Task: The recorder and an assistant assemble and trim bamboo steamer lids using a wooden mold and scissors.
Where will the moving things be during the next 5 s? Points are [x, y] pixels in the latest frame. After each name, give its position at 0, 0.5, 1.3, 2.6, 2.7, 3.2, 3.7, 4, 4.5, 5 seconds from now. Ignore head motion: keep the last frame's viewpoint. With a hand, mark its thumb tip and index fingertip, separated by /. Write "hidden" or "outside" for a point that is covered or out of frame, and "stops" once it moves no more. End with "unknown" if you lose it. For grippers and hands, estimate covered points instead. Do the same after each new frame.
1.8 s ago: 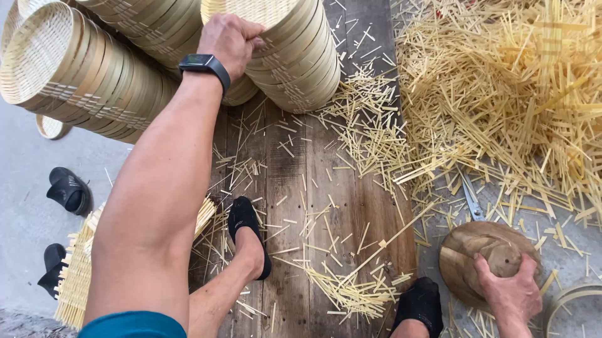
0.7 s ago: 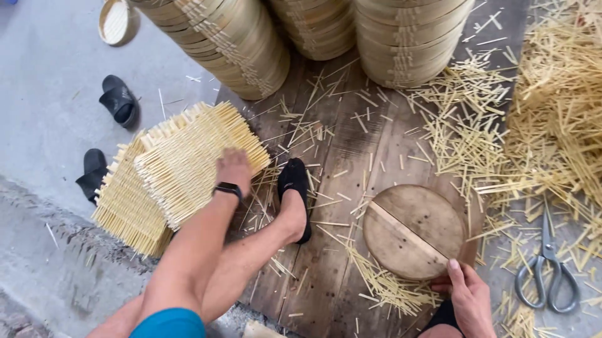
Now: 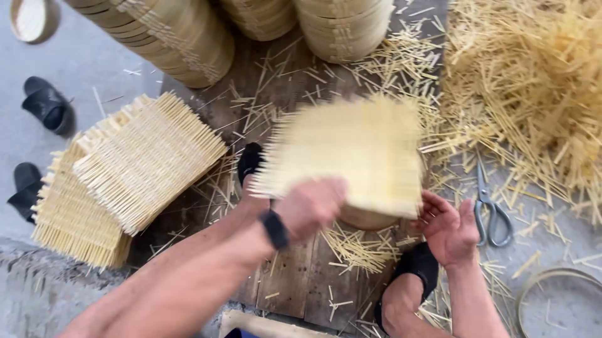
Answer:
woven bamboo mat: [340, 156] [390, 192] [389, 186] stops
thin bamboo ring: [563, 308] [563, 308] outside [432, 218] [425, 220] [429, 241] [428, 213] [406, 207] [382, 192] [382, 189]
left hand: [340, 194]/[334, 208] [330, 186]/[322, 173] [334, 178]/[306, 153] [380, 145]/[375, 165] [374, 146]/[370, 165] [409, 171]/[395, 189] [370, 159]/[381, 180] [352, 159]/[352, 177] [339, 170]/[338, 163] [340, 177]/[334, 169]
right hand: [460, 196]/[425, 191] [423, 207]/[427, 196] [567, 332]/[565, 334] [496, 168]/[488, 146] [475, 187]/[471, 160] [481, 195]/[467, 176] [517, 176]/[487, 180] [478, 176]/[473, 200] [431, 193]/[437, 184] [429, 191]/[435, 182]

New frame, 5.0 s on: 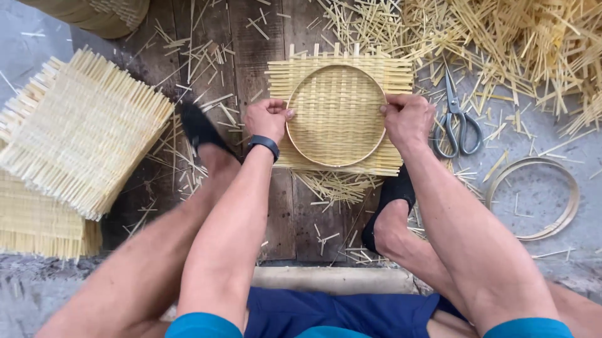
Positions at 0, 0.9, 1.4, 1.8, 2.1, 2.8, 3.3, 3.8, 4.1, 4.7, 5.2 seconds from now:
round wooden mold: hidden hidden hidden hidden hidden hidden hidden [330, 103] [344, 95] [346, 114] [346, 118]
woven bamboo mat: [337, 115] [337, 115] [351, 101] [341, 115] [338, 128] [336, 116] [370, 65] [368, 107] [386, 126] [384, 139] [374, 154]
thin bamboo ring: [336, 115] [339, 117] [346, 115] [342, 124] [337, 132] [335, 116] [366, 59] [330, 103] [344, 95] [344, 115] [344, 118]
metal scissors: [453, 113] [453, 113] [453, 113] [453, 113] [453, 113] [453, 113] [453, 113] [433, 111] [438, 128] [400, 108] [402, 107]
left hand: [291, 113]/[282, 104] [292, 115]/[289, 110] [343, 66]/[344, 61] [336, 76]/[342, 73] [332, 77]/[334, 83] [301, 64]/[298, 83] [358, 49]/[339, 34] [351, 135]/[326, 83] [343, 125]/[345, 75] [344, 136]/[354, 98] [342, 138]/[354, 100]
right hand: [385, 106]/[390, 96] [387, 104]/[392, 96] [310, 164]/[312, 123] [335, 127]/[334, 109] [352, 86]/[355, 100] [600, 142]/outside [498, 203]/[490, 200] [423, 144]/[440, 131] [423, 161]/[431, 151] [399, 131]/[419, 122] [417, 122]/[424, 122]

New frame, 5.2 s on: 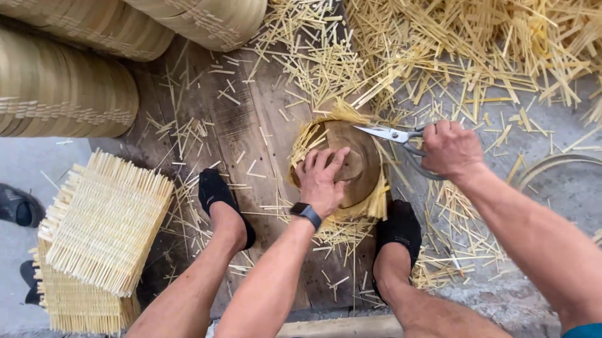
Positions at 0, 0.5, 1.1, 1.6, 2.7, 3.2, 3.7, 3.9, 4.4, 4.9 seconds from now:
round wooden mold: [340, 164] [338, 164] [343, 162] [344, 162] [343, 166] [338, 170] [332, 168] [333, 170] stops
woven bamboo mat: [372, 199] [321, 127] [303, 154] [304, 141] [301, 136] [335, 120] hidden hidden hidden hidden
thin bamboo ring: [339, 164] [337, 164] [343, 162] [343, 162] [342, 166] [336, 170] [331, 168] [332, 170] stops
metal scissors: [403, 138] [409, 134] [399, 131] [407, 139] [394, 134] [394, 141] [388, 141] [371, 140] [365, 140] [361, 144]
left hand: [343, 183]/[344, 146] [361, 189]/[332, 141] [361, 179]/[326, 136] [349, 185]/[341, 133] [334, 188]/[355, 151] [356, 198]/[357, 170] [348, 193]/[335, 141] [349, 190]/[330, 138] [331, 200]/[349, 152] [332, 192]/[354, 157]
right hand: [431, 143]/[440, 142] [432, 147]/[445, 138] [405, 147]/[433, 133] [429, 145]/[440, 142] [399, 147]/[428, 134] [422, 151]/[431, 142] [422, 151]/[432, 141] [399, 153]/[422, 136] [400, 152]/[420, 135] [396, 157]/[416, 136]

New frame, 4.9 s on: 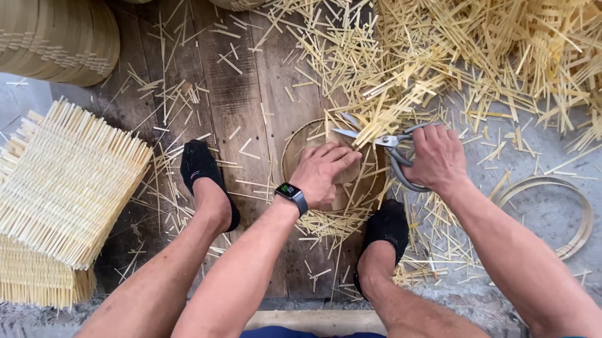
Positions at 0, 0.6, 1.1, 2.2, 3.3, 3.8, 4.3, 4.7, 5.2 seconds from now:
round wooden mold: [334, 167] [334, 170] [342, 179] [344, 142] [425, 164] [392, 171] [354, 168] [358, 174] [344, 157]
woven bamboo mat: hidden hidden hidden hidden [307, 154] [321, 104] outside outside hidden
thin bamboo ring: [332, 166] [334, 168] [343, 177] [344, 142] [307, 154] [321, 104] outside outside hidden
metal scissors: [389, 141] [434, 129] [449, 129] stops
left hand: [330, 185]/[358, 152] [329, 124]/[319, 116] [347, 123]/[345, 122] [311, 167]/[315, 168] [271, 119]/[267, 126] [302, 157]/[321, 143] outside outside [166, 182]/[121, 152]
right hand: [397, 157]/[419, 140] [418, 161]/[445, 134] [384, 164]/[389, 163] [375, 173]/[375, 178] [421, 191]/[427, 173] [389, 190]/[410, 162] [402, 175]/[375, 179] [401, 181]/[385, 182] [370, 190]/[365, 192]

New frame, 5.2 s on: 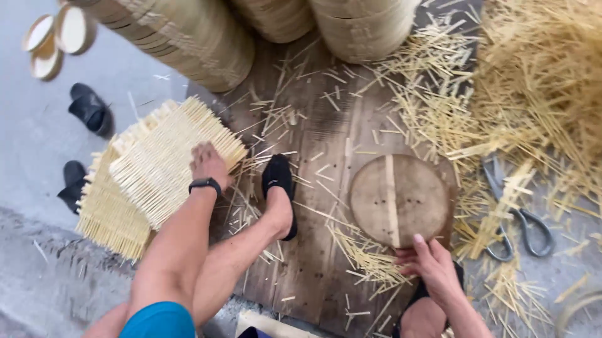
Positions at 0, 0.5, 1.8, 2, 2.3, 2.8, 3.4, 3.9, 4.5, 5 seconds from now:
woven bamboo mat: [177, 161] [138, 154] [393, 179] [392, 178] [403, 184] stops
thin bamboo ring: [583, 319] [583, 319] [583, 319] outside outside [481, 224] [403, 196] [393, 185] stops
left hand: [233, 176]/[211, 140] [199, 150]/[200, 143] [348, 186]/[342, 178] [350, 184]/[334, 166] [364, 153]/[346, 124] [399, 150]/[420, 165] [351, 146]/[353, 158] [349, 170]/[348, 163] [351, 175]/[345, 169] [350, 175]/[347, 171]
right hand: [418, 238]/[410, 240] [426, 231]/[425, 235] [542, 276]/[578, 285] [562, 326]/[568, 324] outside outside/[580, 204] [497, 184]/[476, 200] [443, 196]/[455, 188] [447, 195]/[455, 190] [449, 193]/[457, 189]

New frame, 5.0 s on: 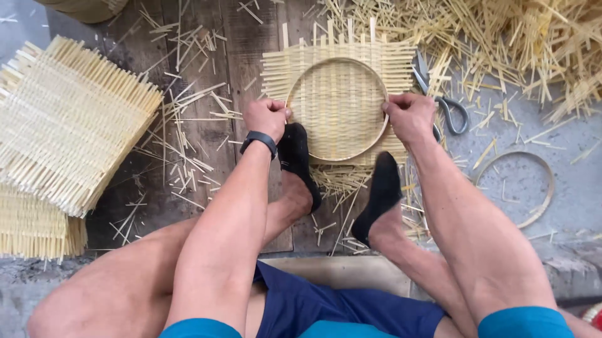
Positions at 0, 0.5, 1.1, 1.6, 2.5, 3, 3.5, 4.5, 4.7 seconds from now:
round wooden mold: hidden hidden hidden hidden [357, 107] [352, 91] [347, 106] [348, 113] [346, 116]
metal scissors: [435, 99] [435, 99] [435, 99] [435, 99] [435, 116] [440, 139] [399, 108] [406, 104] [403, 104]
woven bamboo mat: [337, 103] [344, 95] [343, 116] [333, 124] [401, 110] [402, 115] [381, 138] [300, 107] [305, 100]
thin bamboo ring: [337, 109] [344, 109] [343, 115] [334, 121] [354, 108] [351, 91] [346, 108] [344, 113] [344, 116]
left hand: [288, 111]/[284, 107] [315, 78]/[311, 68] [331, 66]/[334, 67] [327, 72]/[322, 74] [339, 124]/[331, 83] [363, 125]/[367, 86] [363, 133]/[345, 81] [339, 131]/[363, 92] [336, 139]/[369, 101]
right hand: [386, 104]/[391, 99] [329, 147]/[338, 94] [349, 83]/[348, 65] [400, 39]/[386, 45] [431, 145]/[450, 127] [428, 155]/[432, 166] [403, 121]/[426, 112] [413, 118]/[431, 112] [419, 117]/[430, 110]

